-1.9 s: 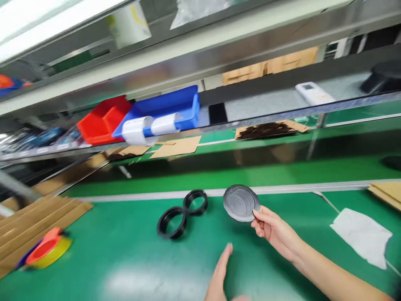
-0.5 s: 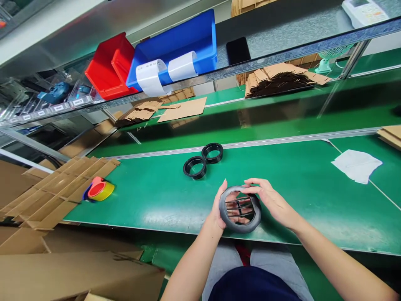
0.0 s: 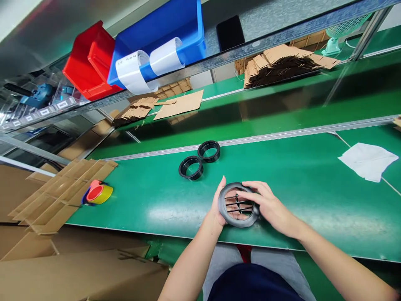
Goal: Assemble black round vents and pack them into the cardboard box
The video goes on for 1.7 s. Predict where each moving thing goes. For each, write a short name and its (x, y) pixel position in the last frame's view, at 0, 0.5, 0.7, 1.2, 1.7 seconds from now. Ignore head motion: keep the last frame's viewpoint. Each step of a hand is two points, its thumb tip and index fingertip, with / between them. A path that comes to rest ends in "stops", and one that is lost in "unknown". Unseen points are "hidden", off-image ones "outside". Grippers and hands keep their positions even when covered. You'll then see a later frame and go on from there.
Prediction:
black round louvered vent: (239, 205) (254, 200) (268, 187) (272, 176) (239, 187)
black plastic mounting ring: (209, 151) (209, 151) (205, 152) (244, 180) hidden
left hand: (225, 179)/(250, 190) (234, 168)/(257, 185) (234, 157)/(221, 145) (251, 199)/(245, 160) (211, 192)/(209, 181)
right hand: (260, 209)/(240, 194) (255, 215)/(249, 179) (260, 200)/(262, 170) (265, 190)/(273, 160) (238, 204)/(236, 173)

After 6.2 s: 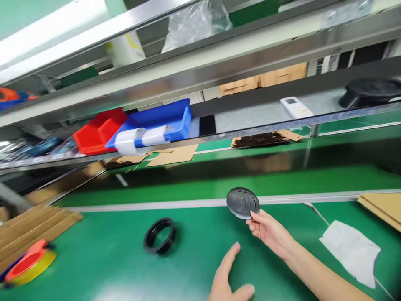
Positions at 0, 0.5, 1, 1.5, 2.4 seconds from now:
black round louvered vent: (243, 203) (211, 296) outside outside outside
right hand: (250, 213)/(251, 214) outside outside outside outside/(204, 299)

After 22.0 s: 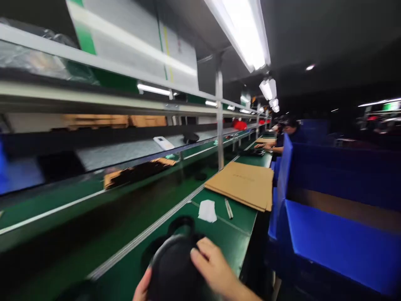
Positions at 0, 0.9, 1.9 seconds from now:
left hand: (176, 231)/(190, 224) (151, 265)/(168, 252) (152, 263)/(171, 251)
right hand: (192, 251)/(189, 256) (185, 249)/(174, 257) (197, 235)/(186, 250)

